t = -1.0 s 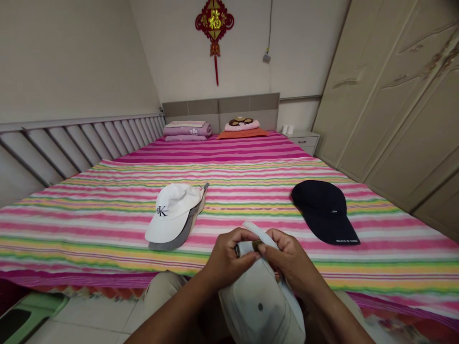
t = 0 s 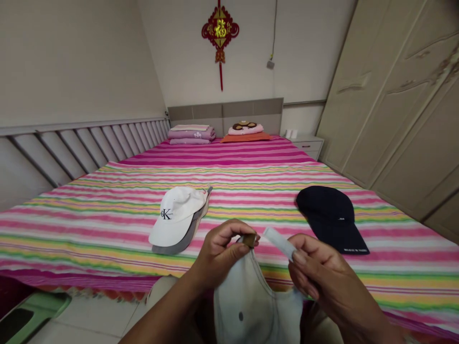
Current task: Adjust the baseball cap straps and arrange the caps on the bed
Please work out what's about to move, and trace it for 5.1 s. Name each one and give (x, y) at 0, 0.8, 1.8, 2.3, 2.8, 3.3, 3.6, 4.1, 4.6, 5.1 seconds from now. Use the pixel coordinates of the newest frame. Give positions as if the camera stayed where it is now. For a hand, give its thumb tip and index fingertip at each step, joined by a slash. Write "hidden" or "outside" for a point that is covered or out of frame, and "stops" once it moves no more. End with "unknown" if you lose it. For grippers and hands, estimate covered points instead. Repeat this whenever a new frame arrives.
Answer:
pale blue cap with polo logo: (255, 306) (255, 311) (258, 321) (258, 320) (258, 320) (257, 319) (255, 319) stops
left hand: (247, 246)/(252, 234) (251, 257)/(259, 244) (263, 270)/(264, 258) (265, 271)/(267, 252) (260, 268)/(258, 235) (257, 262)/(253, 231) (260, 266)/(254, 230) (259, 266)/(242, 213) (256, 263)/(252, 251) (254, 263)/(249, 250)
right hand: (289, 248)/(285, 257) (271, 256)/(280, 272) (272, 258)/(281, 275) (268, 258)/(278, 276) (270, 261)/(277, 274) (270, 259)/(275, 276) (268, 255)/(267, 272) (267, 256)/(269, 270) (265, 252)/(266, 268) (262, 255)/(268, 269)

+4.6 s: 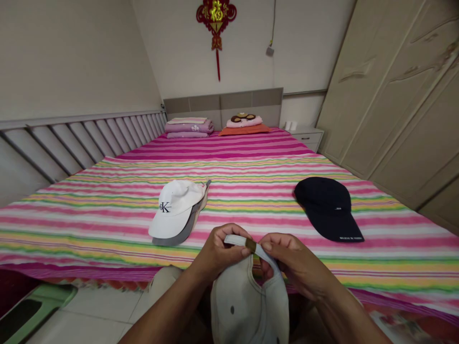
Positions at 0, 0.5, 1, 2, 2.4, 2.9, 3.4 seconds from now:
pale blue cap with polo logo: (248, 302) (248, 303) (248, 304) (245, 306) (244, 306) (241, 296) (251, 291)
left hand: (252, 251)/(248, 240) (250, 251)/(246, 240) (250, 256)/(249, 241) (246, 252)/(247, 252) (246, 249)/(243, 252) (236, 232)/(232, 238) (233, 225)/(234, 234)
right hand: (261, 240)/(262, 256) (258, 243)/(263, 256) (257, 244)/(263, 256) (255, 247)/(260, 255) (254, 245)/(260, 254) (262, 245)/(261, 258) (274, 235)/(269, 238)

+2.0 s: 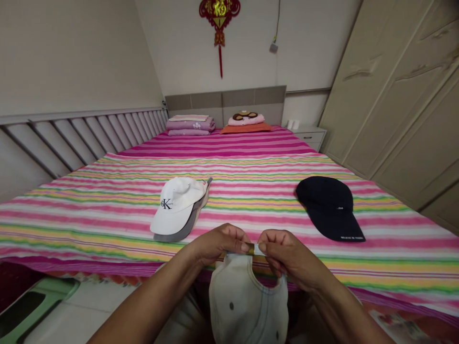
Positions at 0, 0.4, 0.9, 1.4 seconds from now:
pale blue cap with polo logo: (248, 302) (247, 302) (243, 292) (254, 288)
left hand: (249, 249)/(249, 250) (249, 247)/(246, 249) (239, 230)/(235, 235) (236, 223)/(237, 231)
right hand: (258, 244)/(263, 253) (257, 242)/(263, 252) (265, 243)/(264, 255) (277, 233)/(272, 236)

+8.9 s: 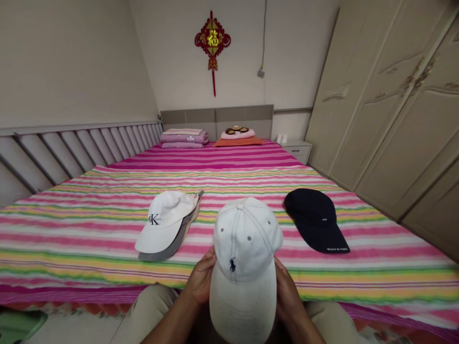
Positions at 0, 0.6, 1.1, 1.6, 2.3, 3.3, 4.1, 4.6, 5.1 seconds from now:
pale blue cap with polo logo: (245, 263) (258, 238) (270, 212) (272, 218) (273, 218) (276, 219) stops
left hand: (223, 261)/(225, 245) (238, 237)/(238, 225) (258, 217)/(256, 208) (260, 223)/(258, 216) unknown

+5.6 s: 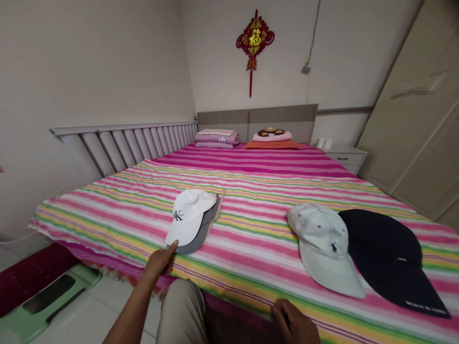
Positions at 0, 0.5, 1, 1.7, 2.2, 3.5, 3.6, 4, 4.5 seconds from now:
white cap with CK logo: (189, 215) (190, 213) (192, 210) (225, 205) (267, 271) (281, 321) (282, 325) (284, 338) (274, 343)
left hand: (178, 243)/(171, 256) (179, 239)/(170, 252) (171, 240)/(170, 237) (219, 253)/(216, 232) (234, 288)/(246, 285) (237, 260)/(241, 256) (236, 261)/(241, 259) (249, 269)/(251, 266) (262, 265)/(259, 267)
right hand: (273, 307)/(276, 318) (274, 306)/(277, 318) (276, 307)/(277, 317) (274, 294)/(273, 295) (292, 250)/(273, 243) (337, 314)/(315, 290) (333, 308)/(314, 289) (336, 315)/(319, 298) (351, 293)/(335, 300)

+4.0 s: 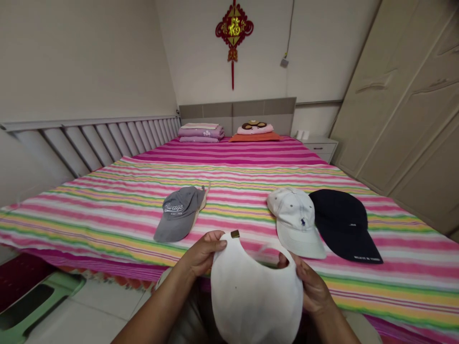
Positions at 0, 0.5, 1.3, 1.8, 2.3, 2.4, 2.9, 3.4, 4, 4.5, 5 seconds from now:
white cap with CK logo: (255, 293) (245, 297) (244, 302) (243, 304) (243, 309) (243, 309) (243, 310) (242, 313) (241, 315) (243, 316) (244, 318)
left hand: (227, 244)/(229, 243) (237, 238)/(235, 242) (252, 262)/(250, 247) (249, 259)/(247, 247) (242, 248)/(242, 242) (243, 249)/(242, 242) (244, 255)/(243, 244) (245, 260)/(244, 246) (244, 258)/(244, 246) (250, 267)/(251, 251) (253, 266)/(251, 253)
right hand: (295, 269)/(285, 261) (304, 249)/(293, 257) (256, 250)/(261, 258) (253, 248)/(258, 258) (263, 250)/(267, 265) (261, 250)/(266, 266) (257, 251)/(263, 267) (254, 252)/(260, 265) (252, 253)/(255, 266) (255, 254)/(261, 268) (257, 254)/(261, 264)

